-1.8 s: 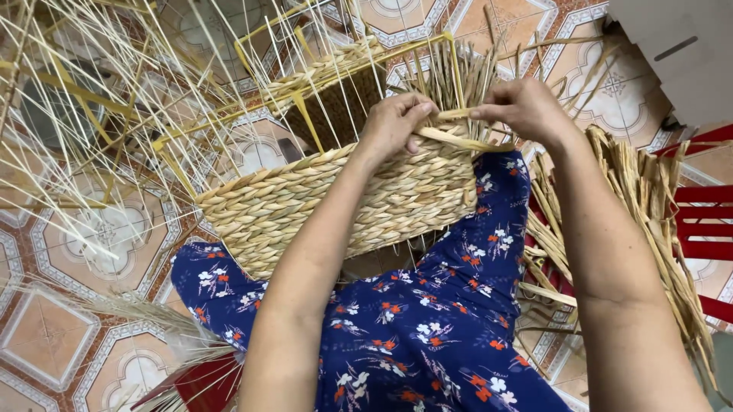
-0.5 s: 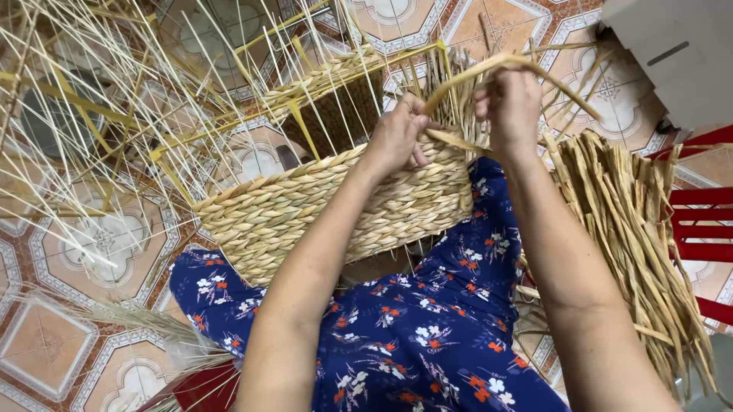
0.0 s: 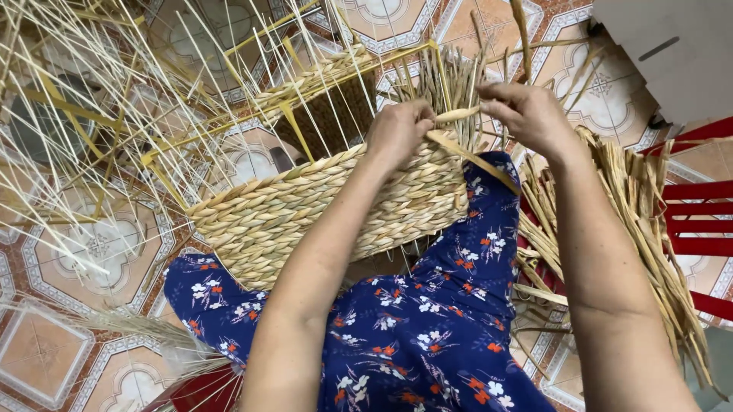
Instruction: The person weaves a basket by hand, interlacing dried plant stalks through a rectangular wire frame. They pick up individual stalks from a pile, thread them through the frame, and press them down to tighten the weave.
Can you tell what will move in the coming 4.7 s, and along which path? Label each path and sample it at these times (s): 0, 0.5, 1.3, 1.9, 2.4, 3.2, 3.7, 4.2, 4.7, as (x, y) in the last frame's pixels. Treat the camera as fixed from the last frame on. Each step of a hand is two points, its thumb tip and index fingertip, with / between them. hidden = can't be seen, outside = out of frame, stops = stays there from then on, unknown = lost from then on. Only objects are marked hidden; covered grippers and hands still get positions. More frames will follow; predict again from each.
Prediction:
dried plant stalk: (475, 111) (492, 118) (526, 143) (514, 142) (470, 137) (470, 137) (481, 139) (458, 114) (443, 107)
dried plant stalk: (475, 160) (475, 160) (443, 49) (449, 50) (430, 59) (453, 107) (440, 87) (429, 94) (424, 95)
left hand: (427, 117)/(427, 125) (410, 103)/(404, 106) (440, 113)/(433, 116) (437, 110)/(429, 85) (437, 109)/(431, 113) (412, 96)/(412, 89) (449, 108)/(441, 118) (443, 105)/(444, 108) (431, 107)/(432, 105)
right hand: (486, 102)/(481, 83) (501, 114)/(502, 110) (448, 88)/(449, 91) (454, 126)/(457, 120) (443, 97)/(432, 85) (477, 72)/(473, 77) (469, 122)/(468, 113) (466, 111)/(469, 123) (444, 107)/(444, 99)

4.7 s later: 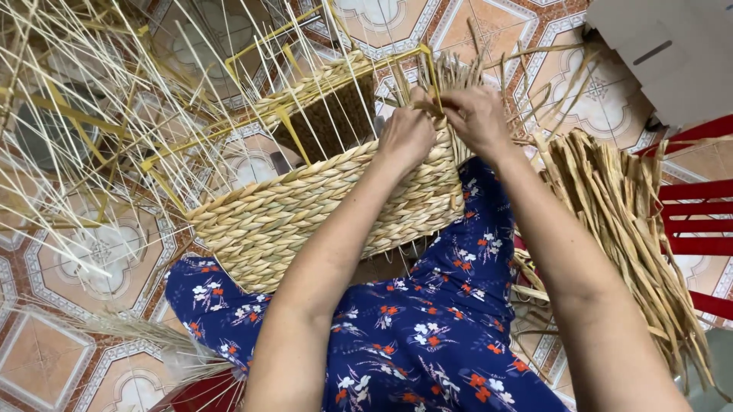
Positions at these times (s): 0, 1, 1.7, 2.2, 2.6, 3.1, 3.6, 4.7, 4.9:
dried plant stalk: (439, 112) (390, 121) (367, 222) (361, 221) (341, 195) (313, 71) (397, 116) (397, 95) hidden
dried plant stalk: (419, 101) hidden hidden hidden hidden hidden hidden (282, 216) (308, 195)
left hand: (426, 112)/(428, 111) (398, 180)/(408, 176) (429, 113)/(424, 99) (393, 130)/(392, 125) (385, 144)/(397, 127) (399, 111)/(395, 90) (396, 115)/(378, 78) (388, 117)/(382, 98) (401, 120)/(399, 117)
right hand: (439, 112)/(440, 105) (454, 123)/(449, 99) (439, 107)/(439, 101) (428, 110)/(422, 105) (431, 99)/(425, 94) (419, 108)/(417, 105) (407, 115)/(402, 116) (406, 107)/(407, 103) (401, 112)/(400, 106)

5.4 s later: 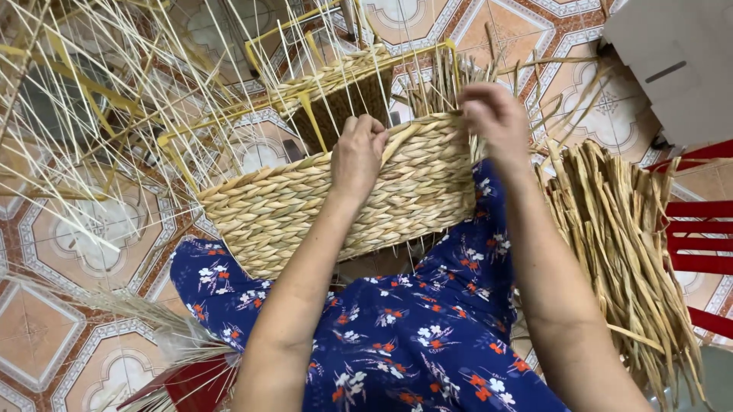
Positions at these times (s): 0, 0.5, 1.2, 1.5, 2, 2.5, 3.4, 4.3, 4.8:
dried plant stalk: (395, 143) (396, 146) (367, 190) (367, 190) (379, 178) (388, 170) (369, 159) (296, 77) (300, 82)
long dried plant stalk: hidden (562, 246) (443, 166) (308, 234) (191, 227) (222, 223) (211, 221) (230, 234) (240, 234)
left hand: (388, 135)/(376, 136) (385, 137)/(381, 134) (440, 156)/(450, 148) (176, 124)/(191, 115) (414, 128)/(415, 117) (416, 125)/(413, 114) (374, 141)/(379, 134) (367, 128)/(362, 115) (379, 135)/(375, 127)
right hand: (471, 104)/(466, 92) (556, 238)/(564, 239) (439, 182)/(441, 173) (413, 213)/(403, 203) (415, 106)/(417, 96) (439, 129)/(440, 124) (406, 123)/(403, 112) (397, 125)/(393, 119) (403, 107)/(401, 102)

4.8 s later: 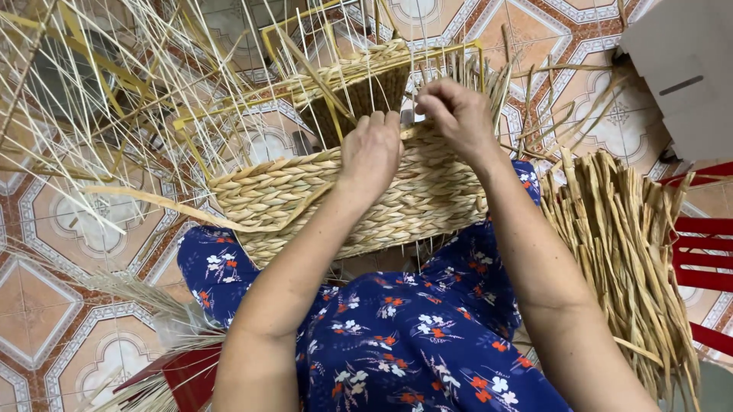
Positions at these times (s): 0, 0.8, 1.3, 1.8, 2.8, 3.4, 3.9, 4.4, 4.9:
dried plant stalk: (315, 76) (310, 72) (314, 103) (318, 128) (328, 144) (332, 109) (335, 79) (308, 125) (353, 142)
long dried plant stalk: (246, 227) (276, 114) (284, 62) (289, 106) (295, 216) (291, 180) (276, 196) (270, 213) (255, 176)
left hand: (392, 133)/(388, 125) (368, 147)/(371, 129) (351, 116)/(325, 62) (388, 130)/(394, 118) (357, 162)/(354, 154) (362, 175)/(380, 134) (371, 137)/(371, 137) (395, 153)/(375, 117) (353, 157)/(345, 133)
right hand: (419, 106)/(416, 102) (403, 120)/(406, 111) (407, 119)/(406, 111) (408, 118)/(407, 108) (398, 117)/(397, 115) (406, 105)/(404, 102) (384, 123)/(384, 122) (381, 126)/(381, 128) (368, 143)/(363, 130)

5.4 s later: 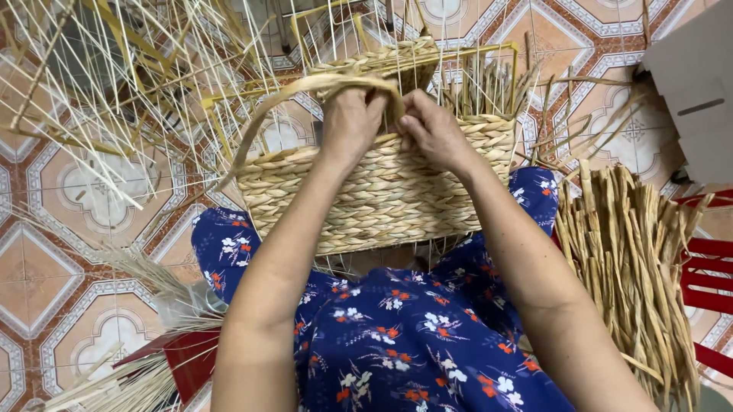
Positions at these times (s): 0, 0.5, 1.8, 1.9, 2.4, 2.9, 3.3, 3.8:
woven basket on wire frame: (373, 152) (374, 154) (373, 161) (373, 159) (371, 160) (373, 163) (377, 167) (370, 168)
dried plant stalk: hidden hidden hidden hidden (326, 134) (316, 149) hidden hidden
long dried plant stalk: (300, 85) (272, 154) (265, 209) (265, 211) (271, 221) (327, 160) (254, 120) (213, 159)
left hand: (385, 86)/(376, 84) (363, 142)/(344, 106) (353, 112)/(354, 107) (358, 113)/(354, 106) (334, 154)/(325, 143) (319, 177)/(314, 164) (341, 139)/(346, 141) (309, 121)/(307, 86)
right hand: (400, 119)/(401, 117) (388, 131)/(381, 124) (371, 123)/(374, 120) (373, 126)/(375, 126) (382, 128)/(374, 116) (364, 154)/(356, 136) (366, 136)/(367, 132) (357, 145)/(353, 136)

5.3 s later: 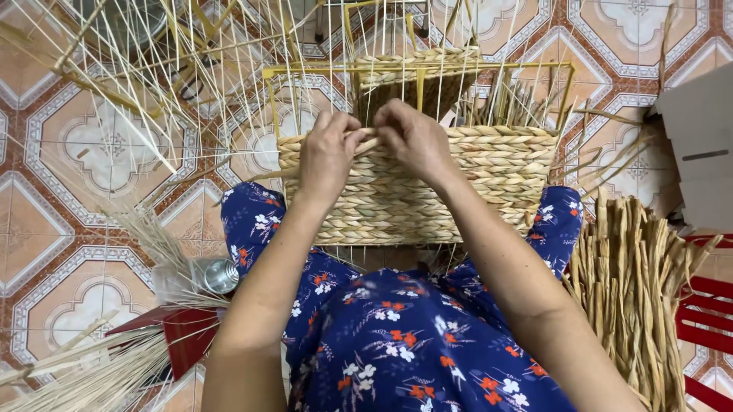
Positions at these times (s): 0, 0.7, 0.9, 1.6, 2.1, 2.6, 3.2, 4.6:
long dried plant stalk: (364, 145) (334, 155) (334, 155) (334, 155) (334, 155) (305, 158) (270, 163) (251, 173)
long dried plant stalk: hidden hidden (569, 273) (518, 193) (282, 161) (264, 166) (371, 142) (295, 64)
left hand: (364, 129)/(355, 127) (279, 144)/(274, 136) (282, 146)/(275, 136) (449, 187)/(457, 167) (144, 85)/(160, 82) (373, 137)/(381, 118) (381, 137)/(380, 124) (367, 113)/(375, 118)
right hand: (382, 125)/(381, 119) (562, 269)/(573, 268) (566, 274)/(572, 274) (521, 206)/(519, 199) (414, 222)/(405, 216) (390, 116)/(389, 98) (405, 140)/(407, 139) (380, 116)/(383, 109)

